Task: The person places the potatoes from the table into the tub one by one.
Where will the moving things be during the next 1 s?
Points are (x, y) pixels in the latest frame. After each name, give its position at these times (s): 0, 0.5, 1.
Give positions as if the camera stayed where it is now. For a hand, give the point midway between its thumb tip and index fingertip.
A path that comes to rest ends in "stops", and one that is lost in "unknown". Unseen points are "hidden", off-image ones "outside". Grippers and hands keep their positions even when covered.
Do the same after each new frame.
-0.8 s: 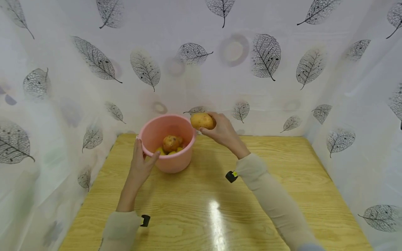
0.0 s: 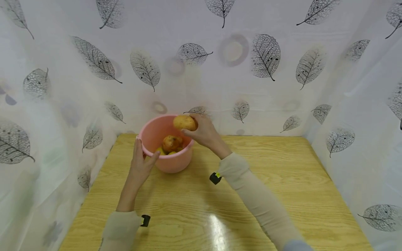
yellow potato: (185, 123) (182, 125) (180, 140)

